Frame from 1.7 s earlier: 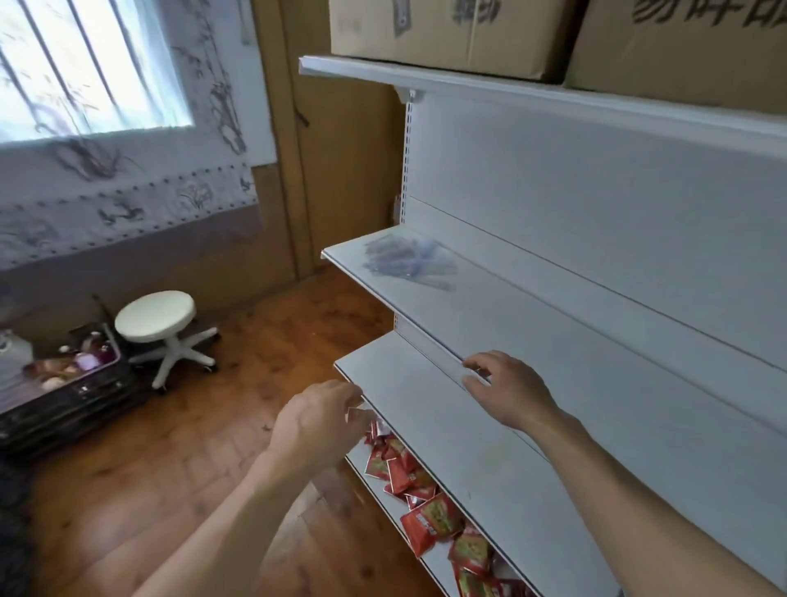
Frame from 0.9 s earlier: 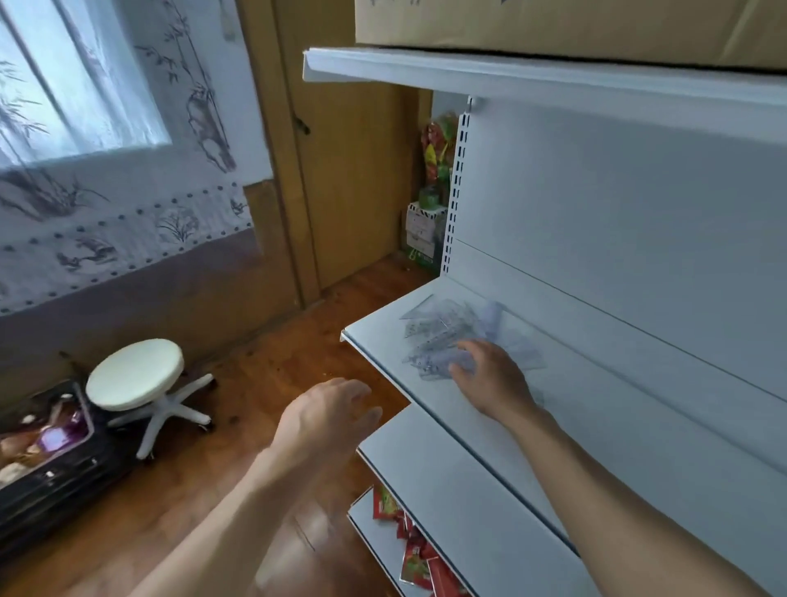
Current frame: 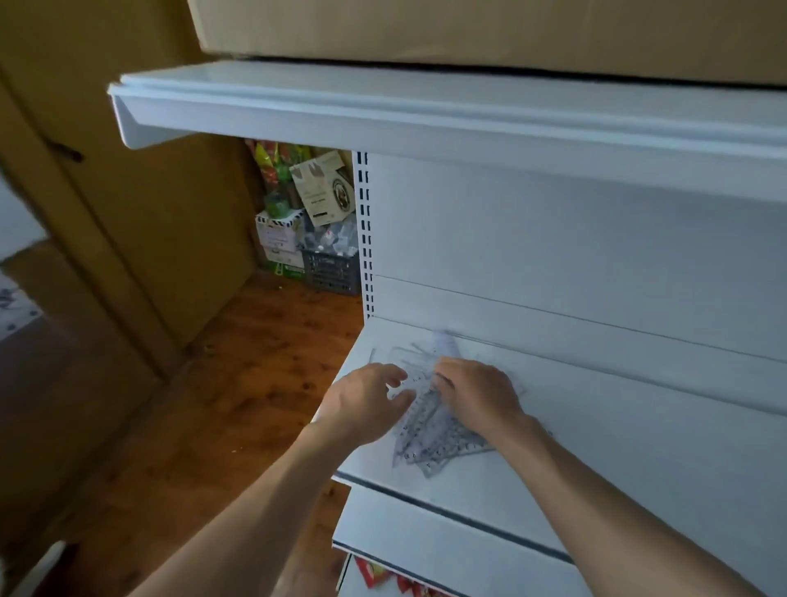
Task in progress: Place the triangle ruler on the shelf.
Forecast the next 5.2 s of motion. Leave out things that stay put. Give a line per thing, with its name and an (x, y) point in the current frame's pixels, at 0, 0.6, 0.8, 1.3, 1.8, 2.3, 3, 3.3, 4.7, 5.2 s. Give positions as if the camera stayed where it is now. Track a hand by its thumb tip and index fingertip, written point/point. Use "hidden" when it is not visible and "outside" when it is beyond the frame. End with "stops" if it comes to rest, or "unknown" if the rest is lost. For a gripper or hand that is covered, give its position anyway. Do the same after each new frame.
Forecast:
clear isosceles triangle ruler: hidden (476, 356) (540, 398) outside outside outside outside outside outside outside
left hand: (416, 384)/(408, 367) (458, 370)/(478, 369) (511, 399)/(530, 400) outside unknown
right hand: (439, 371)/(448, 386) (480, 400)/(470, 376) (573, 422)/(581, 399) outside unknown

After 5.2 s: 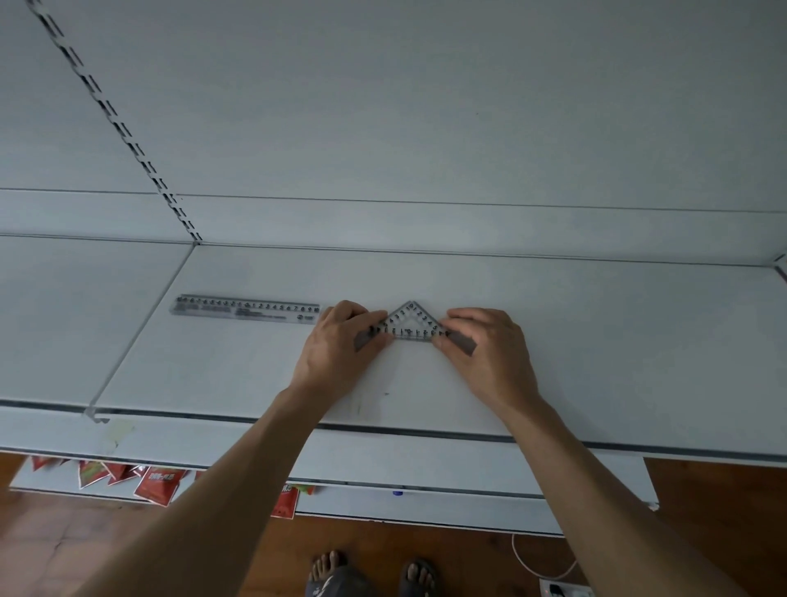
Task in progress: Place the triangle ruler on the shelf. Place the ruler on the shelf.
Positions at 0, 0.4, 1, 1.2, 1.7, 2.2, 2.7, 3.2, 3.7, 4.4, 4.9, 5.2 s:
left hand: (387, 332)/(382, 309) (380, 332)/(372, 308) (24, 415)/(33, 390) outside outside outside outside outside outside outside outside outside
right hand: (437, 337)/(443, 323) (440, 337)/(446, 320) (164, 352)/(171, 333) outside outside outside outside outside outside outside outside outside

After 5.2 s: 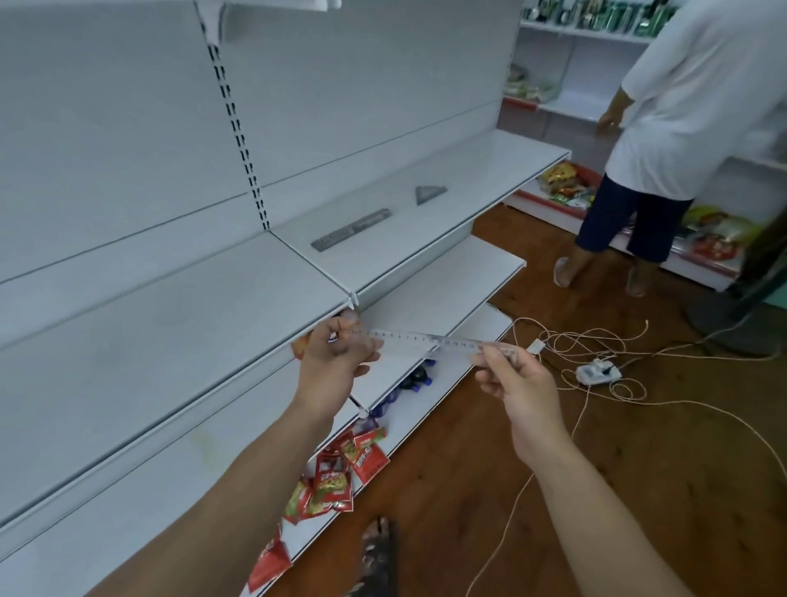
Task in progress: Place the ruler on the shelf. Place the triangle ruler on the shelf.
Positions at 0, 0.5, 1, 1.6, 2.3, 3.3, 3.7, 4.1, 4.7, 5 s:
clear straight ruler: (424, 342) (448, 240) (390, 232) (388, 247) stops
left hand: (372, 340)/(358, 330) (400, 245)/(396, 240) (360, 246)/(356, 234) (358, 261)/(362, 251) (375, 253)/(362, 258) (349, 250)/(342, 246) (164, 416)/(143, 422) outside outside outside
right hand: (487, 349)/(478, 351) (489, 235)/(483, 238) (425, 217)/(426, 212) (420, 225)/(419, 227) (416, 230)/(414, 229) (409, 216)/(402, 214) (246, 300)/(233, 297) outside outside outside

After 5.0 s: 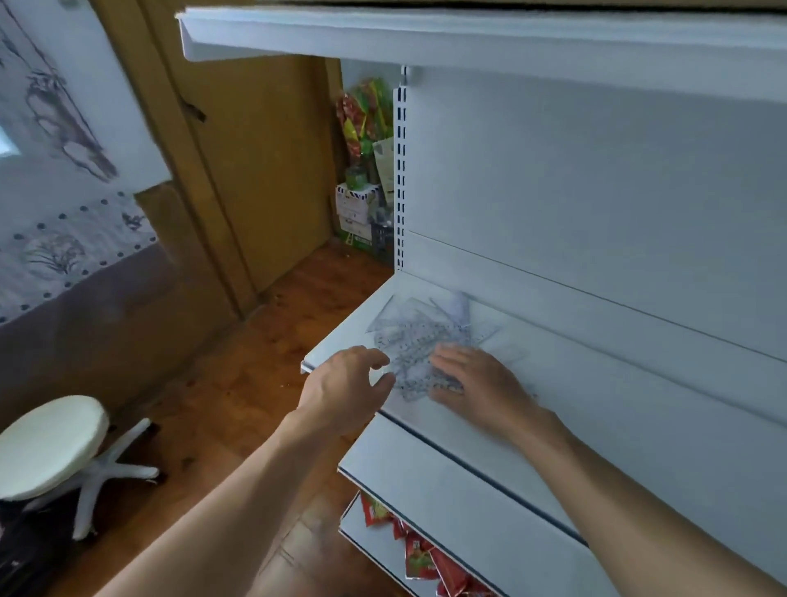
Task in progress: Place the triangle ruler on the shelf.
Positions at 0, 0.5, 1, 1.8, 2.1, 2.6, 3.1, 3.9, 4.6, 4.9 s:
clear elongated triangle ruler: hidden hidden (445, 375) outside hidden hidden hidden hidden hidden hidden
left hand: (395, 365)/(390, 350) (410, 353)/(414, 338) (434, 353)/(455, 350) outside unknown
right hand: (430, 389)/(430, 357) (447, 373)/(447, 373) (484, 391)/(489, 382) outside unknown

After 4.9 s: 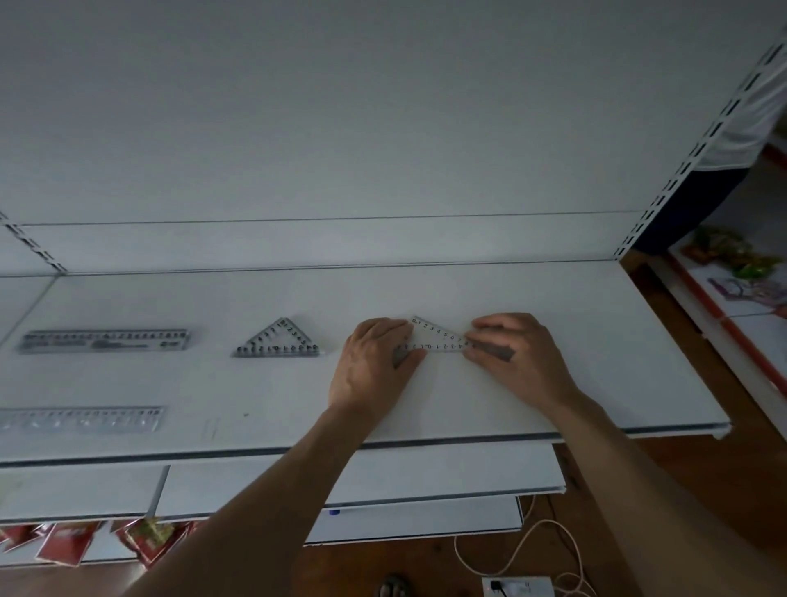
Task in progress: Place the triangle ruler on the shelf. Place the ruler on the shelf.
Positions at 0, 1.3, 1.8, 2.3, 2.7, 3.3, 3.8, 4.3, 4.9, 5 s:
left hand: (419, 349)/(406, 325) (107, 402)/(117, 376) outside outside outside outside outside outside outside outside
right hand: (469, 352)/(470, 336) (218, 339)/(222, 319) outside outside outside outside outside outside outside outside

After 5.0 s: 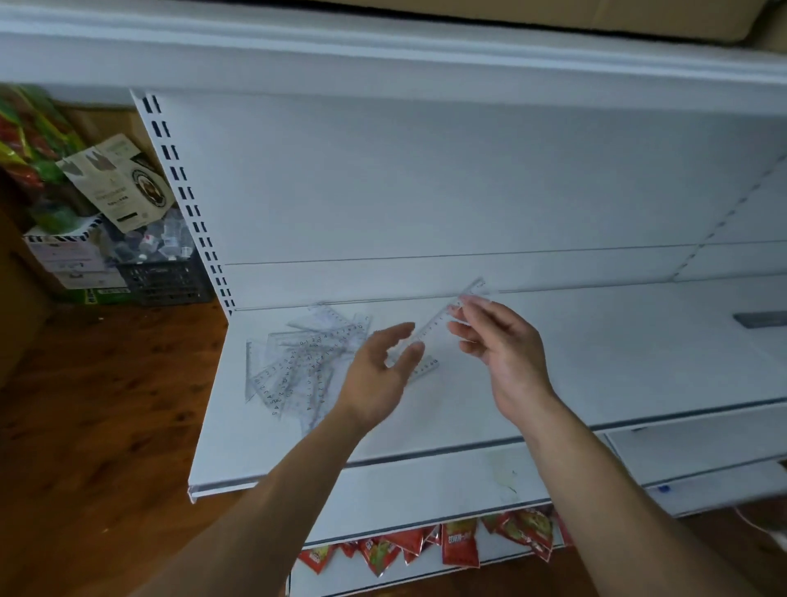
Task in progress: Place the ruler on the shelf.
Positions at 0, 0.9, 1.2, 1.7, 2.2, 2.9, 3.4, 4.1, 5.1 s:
clear straight ruler: (439, 320) outside outside outside outside outside outside outside outside
left hand: (417, 338)/(418, 326) outside outside outside outside outside outside outside outside
right hand: (466, 306)/(460, 299) outside outside outside outside outside outside outside outside

